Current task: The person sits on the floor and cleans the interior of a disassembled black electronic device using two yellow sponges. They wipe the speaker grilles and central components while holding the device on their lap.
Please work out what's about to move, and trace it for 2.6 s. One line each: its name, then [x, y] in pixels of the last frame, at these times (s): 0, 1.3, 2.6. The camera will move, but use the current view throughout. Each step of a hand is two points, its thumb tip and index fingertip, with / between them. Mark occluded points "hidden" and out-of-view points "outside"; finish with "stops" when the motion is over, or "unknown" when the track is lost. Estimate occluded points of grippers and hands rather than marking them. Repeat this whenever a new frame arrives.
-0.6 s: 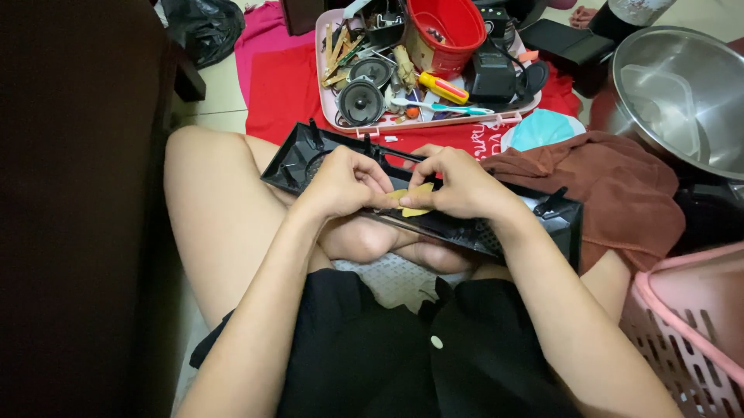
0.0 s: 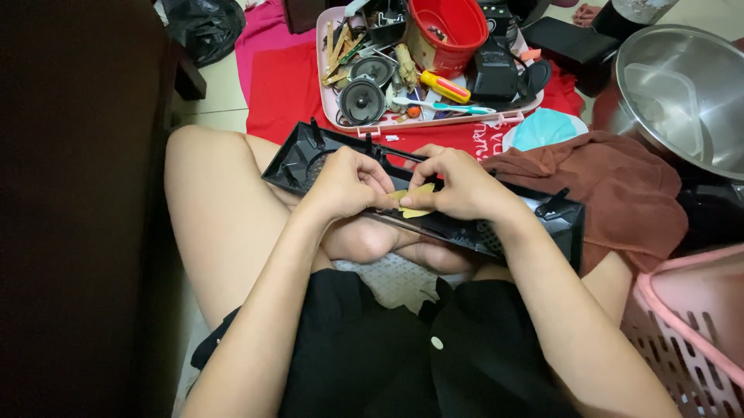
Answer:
left hand: [390, 206]/[390, 192] [386, 197]/[392, 188] [386, 190]/[389, 182]

